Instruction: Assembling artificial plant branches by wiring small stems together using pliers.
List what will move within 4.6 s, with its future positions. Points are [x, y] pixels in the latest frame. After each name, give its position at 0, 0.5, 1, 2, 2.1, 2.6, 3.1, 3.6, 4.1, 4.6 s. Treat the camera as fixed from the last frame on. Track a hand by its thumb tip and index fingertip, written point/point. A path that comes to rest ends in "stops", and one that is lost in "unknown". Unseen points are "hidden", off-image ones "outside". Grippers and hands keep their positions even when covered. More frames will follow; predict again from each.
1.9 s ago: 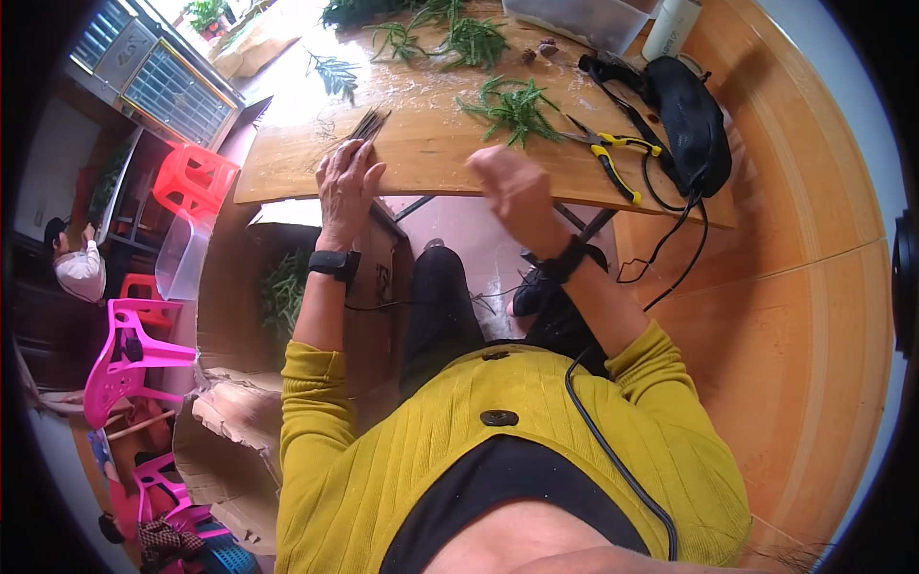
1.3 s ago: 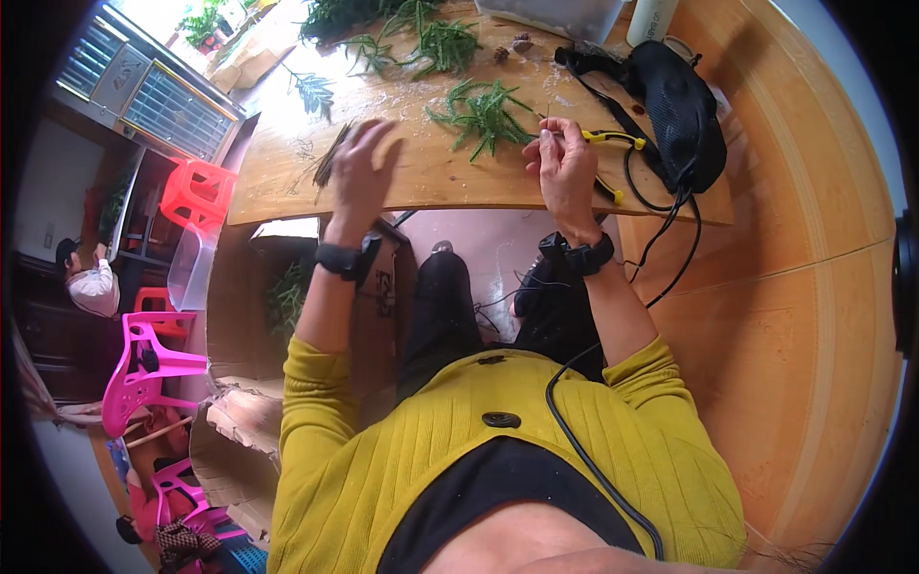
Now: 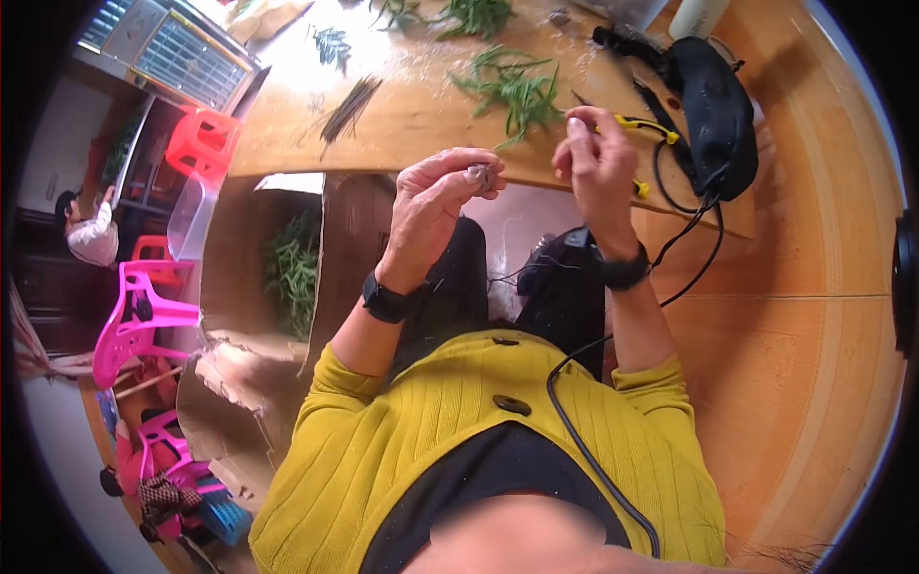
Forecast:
small pine cone: [480, 178] [476, 209] [471, 221] [480, 232] [480, 235] [480, 239] [473, 241] [470, 244] [472, 251] [482, 245]
short thin wire: [539, 157] [489, 241] [481, 248] [487, 248] [487, 251] [488, 255] [483, 254] [481, 256] [483, 260] [481, 252]
left hand: [474, 174]/[493, 157] [468, 221]/[469, 194] [471, 240]/[457, 212] [482, 255]/[465, 222] [483, 257]/[468, 220] [478, 253]/[467, 226] [480, 256]/[461, 228] [480, 258]/[457, 232] [480, 263]/[455, 241] [475, 260]/[471, 228]
right hand: [572, 127]/[566, 123] [501, 264]/[498, 261] [490, 270]/[486, 267] [495, 260]/[497, 264] [492, 262]/[496, 266] [494, 263]/[496, 269] [492, 263]/[494, 268] [491, 269]/[492, 274] [490, 270]/[491, 276] [491, 262]/[496, 264]

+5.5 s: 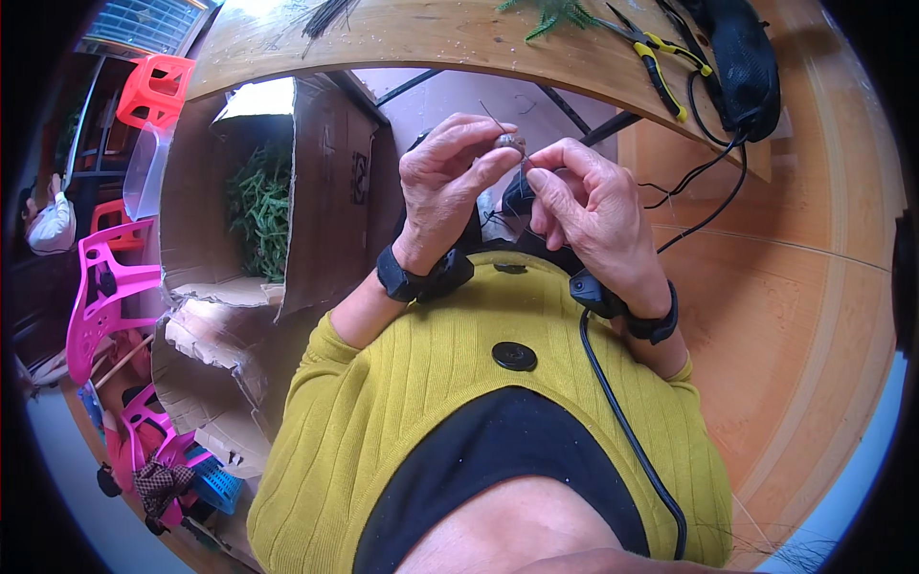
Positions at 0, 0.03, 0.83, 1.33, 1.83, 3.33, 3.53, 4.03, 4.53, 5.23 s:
small pine cone: [510, 145] [507, 142] [505, 157] [507, 169] [520, 189] [520, 188] [528, 200] [528, 191] [528, 188] [500, 179]
short thin wire: [495, 122] [494, 119] [494, 133] [515, 144] [531, 212] [517, 161] [536, 193] [542, 203] [544, 203] [518, 158]
left hand: [510, 163]/[507, 124] [509, 163]/[507, 124] [508, 171]/[503, 139] [518, 182]/[518, 152] [519, 199]/[532, 175] [520, 194]/[529, 181] [526, 208]/[535, 188] [530, 207]/[537, 183] [533, 206]/[540, 184] [507, 190]/[516, 180]
right hand: [535, 170]/[531, 180] [535, 170]/[532, 179] [529, 177]/[528, 192] [531, 183]/[534, 196] [535, 154]/[534, 162] [536, 207]/[540, 192] [539, 182]/[542, 178] [542, 179]/[540, 176] [547, 175]/[543, 170] [626, 82]/[648, 41]

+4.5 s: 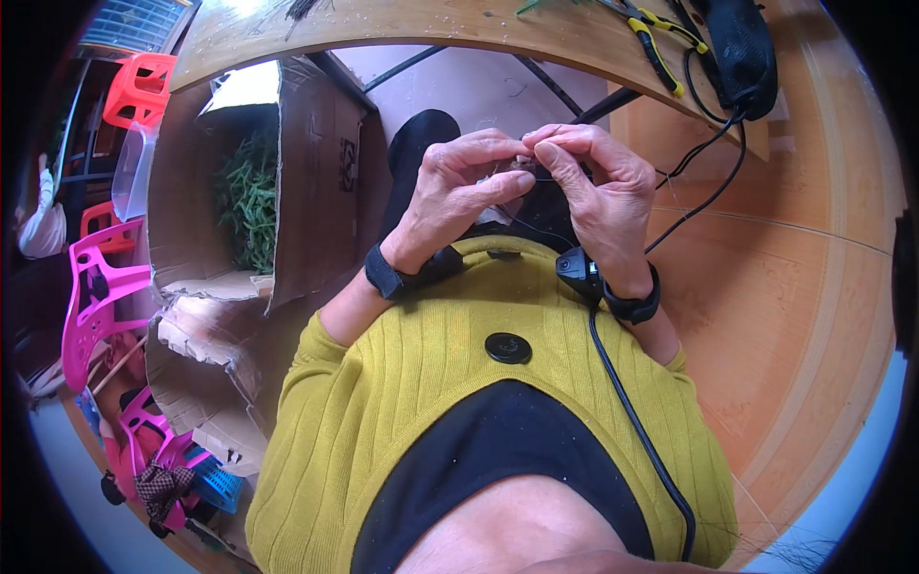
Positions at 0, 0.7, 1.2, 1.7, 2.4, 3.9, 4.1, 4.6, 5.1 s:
small pine cone: [523, 162] [493, 154] [482, 140] [489, 144] [495, 156] [497, 165] [490, 153] [492, 153] [496, 146]
yellow and black pliers: [648, 29] [648, 29] [657, 38] [577, 194] [578, 206] [574, 212] [574, 212] [575, 207] [566, 195]
short thin wire: [540, 178] [512, 132] [494, 115] [505, 117] [512, 142] [516, 143] [507, 128] stops
left hand: [529, 181]/[536, 158] [501, 165]/[510, 155] [485, 153]/[494, 138] [496, 154]/[504, 139] [502, 173]/[509, 149] [493, 170]/[515, 159] [489, 165]/[508, 149] [493, 162]/[509, 147] [503, 154]/[503, 130]
right hand: [543, 148]/[539, 144] [623, 56]/[645, 16] [658, 52]/[657, 18] [603, 221]/[573, 160] [590, 226]/[565, 170] [580, 225]/[562, 170] [577, 227]/[563, 171] [578, 226]/[561, 168] [572, 215]/[557, 162]

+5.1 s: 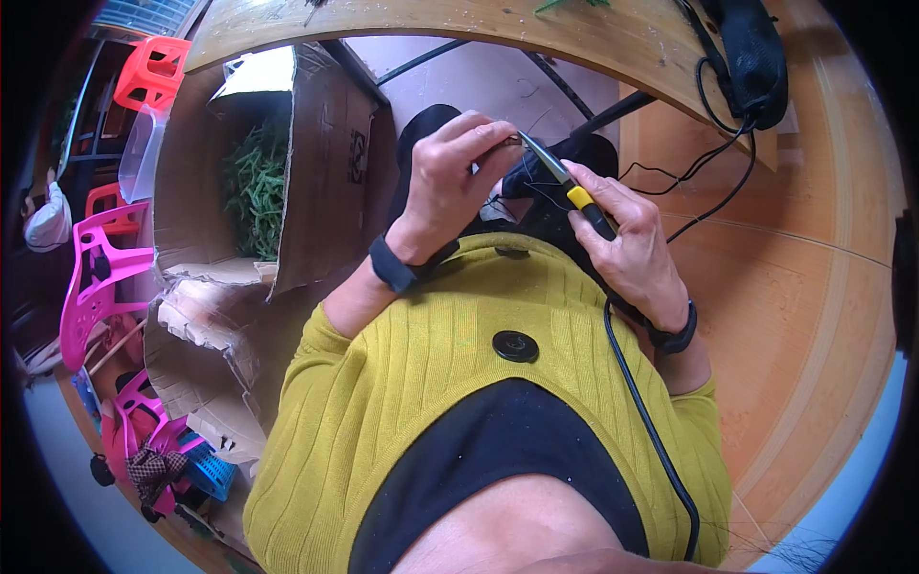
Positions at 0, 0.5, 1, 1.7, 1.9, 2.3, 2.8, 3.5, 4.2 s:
small pine cone: [510, 142] [512, 145] [521, 146] [512, 141] [497, 123] [498, 124] [522, 98] [545, 121] [599, 128]
yellow and black pliers: [577, 195] [581, 194] [586, 198] [580, 194] [609, 171] [647, 28] [651, 20] stops
green artificial pine sprig: [566, 3] [566, 3] [566, 3] [566, 3] [566, 3] [566, 3] [566, 3] [566, 3] outside
short thin wire: [527, 129] [535, 124] [546, 127] [538, 123] [515, 103] [507, 90] [530, 68] [563, 76] [596, 86]
left hand: [517, 150]/[518, 127] [507, 154]/[519, 132] [511, 162]/[519, 135] [518, 143]/[516, 131] [494, 128]/[495, 113] [485, 123]/[496, 95] [520, 113]/[511, 81] [529, 107]/[535, 102] outside
right hand: [582, 215]/[569, 162] [580, 216]/[571, 163] [585, 218]/[577, 167] [579, 218]/[571, 166] [610, 185]/[606, 133] [640, 31]/[656, 7] [537, 88]/[535, 80] [552, 111]/[544, 114] [610, 98]/[609, 104]

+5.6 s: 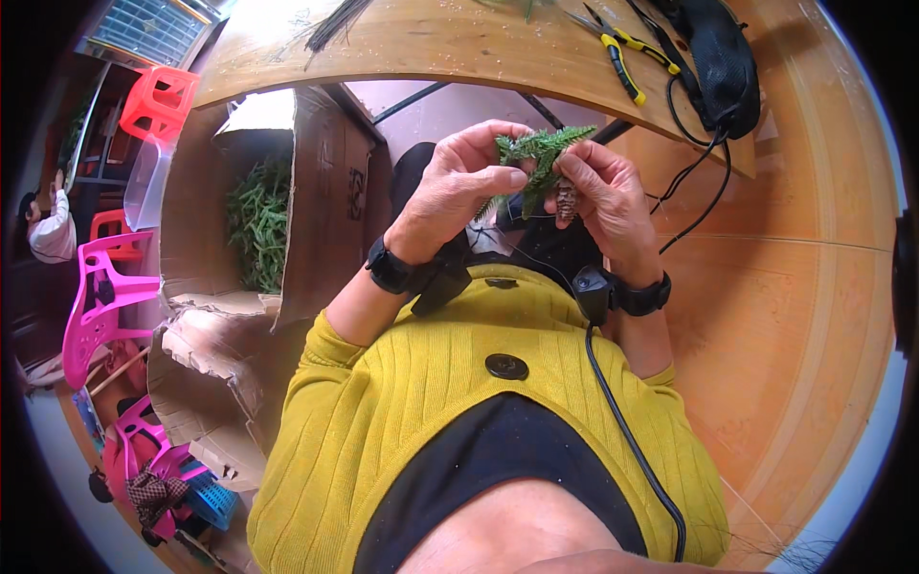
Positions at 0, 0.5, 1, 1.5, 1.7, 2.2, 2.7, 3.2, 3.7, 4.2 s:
small pine cone: [566, 201] [566, 191] [565, 180] [564, 181] [561, 189] [550, 205] [558, 204] [561, 193] [555, 214] [555, 217]
green artificial pine sprig: [537, 158] [530, 159] [521, 157] [513, 155] [508, 148] [511, 178] [502, 200] [500, 186] [506, 178] [519, 177]
left hand: [522, 155]/[534, 142] [522, 162]/[528, 146] [506, 154]/[517, 139] [473, 137]/[494, 115] [461, 135]/[485, 115] [484, 139]/[491, 113] [486, 163]/[500, 166] [484, 159]/[493, 164] [486, 155]/[491, 155] [504, 160]/[498, 147]
right hand: [566, 155]/[553, 160] [570, 145]/[553, 154] [568, 139]/[546, 146] [569, 142]/[545, 144] [566, 143]/[543, 153] [547, 159]/[534, 172] [551, 158]/[535, 174] [556, 148]/[546, 163] [547, 179]/[537, 182] [544, 183]/[536, 187]

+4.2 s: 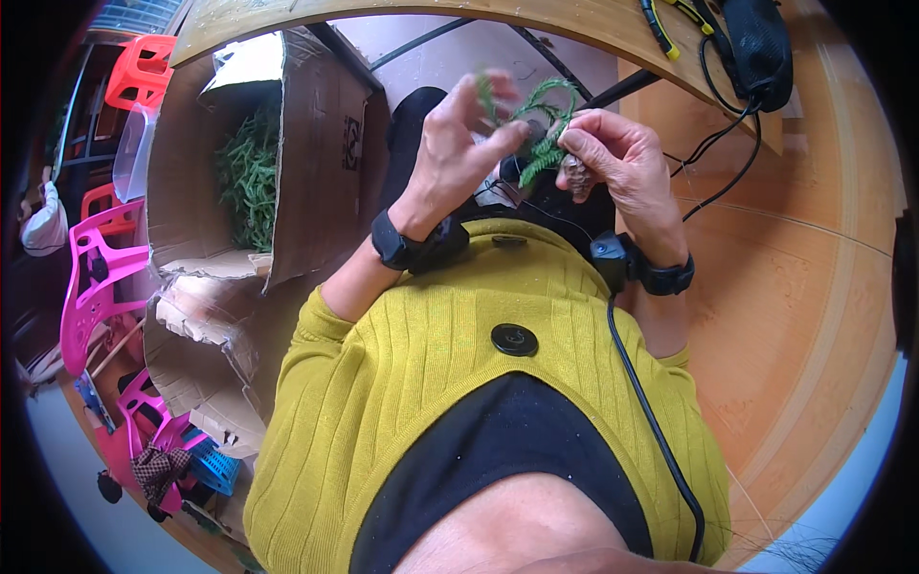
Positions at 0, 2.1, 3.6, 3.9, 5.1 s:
small pine cone: [576, 172] [601, 146] [553, 133] [545, 133] [498, 133]
short thin wire: hidden hidden [535, 98] [531, 90] [491, 86]
left hand: [518, 106]/[512, 91] [523, 124]/[527, 117] [538, 130]/[540, 123] [533, 118]/[537, 113] [489, 115]/[498, 110]
right hand: [565, 134]/[554, 138] [587, 119]/[583, 116] [551, 140]/[580, 56] [536, 140]/[572, 61] [664, 27]/outside

